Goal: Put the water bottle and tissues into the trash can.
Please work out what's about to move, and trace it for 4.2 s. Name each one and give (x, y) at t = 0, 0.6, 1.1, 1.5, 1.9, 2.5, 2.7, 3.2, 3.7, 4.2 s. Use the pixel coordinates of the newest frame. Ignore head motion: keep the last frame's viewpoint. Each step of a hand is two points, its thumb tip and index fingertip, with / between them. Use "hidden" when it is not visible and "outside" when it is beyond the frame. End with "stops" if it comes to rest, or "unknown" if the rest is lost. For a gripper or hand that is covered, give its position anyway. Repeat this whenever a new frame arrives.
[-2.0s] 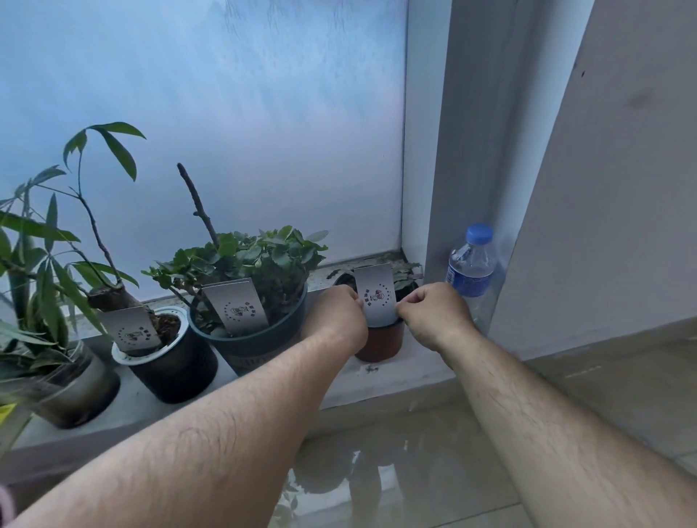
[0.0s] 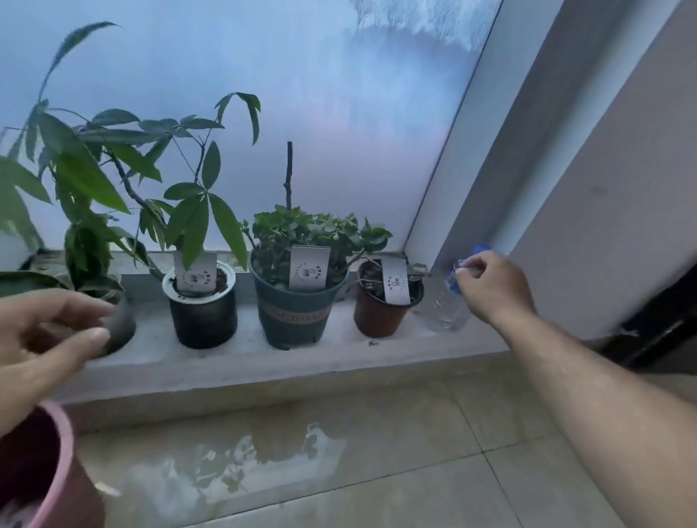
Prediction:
clear water bottle with blue cap: (455, 291) (459, 289) (317, 335) outside outside (38, 521) stops
right hand: (462, 267)/(465, 264) (469, 258)/(481, 247) unknown

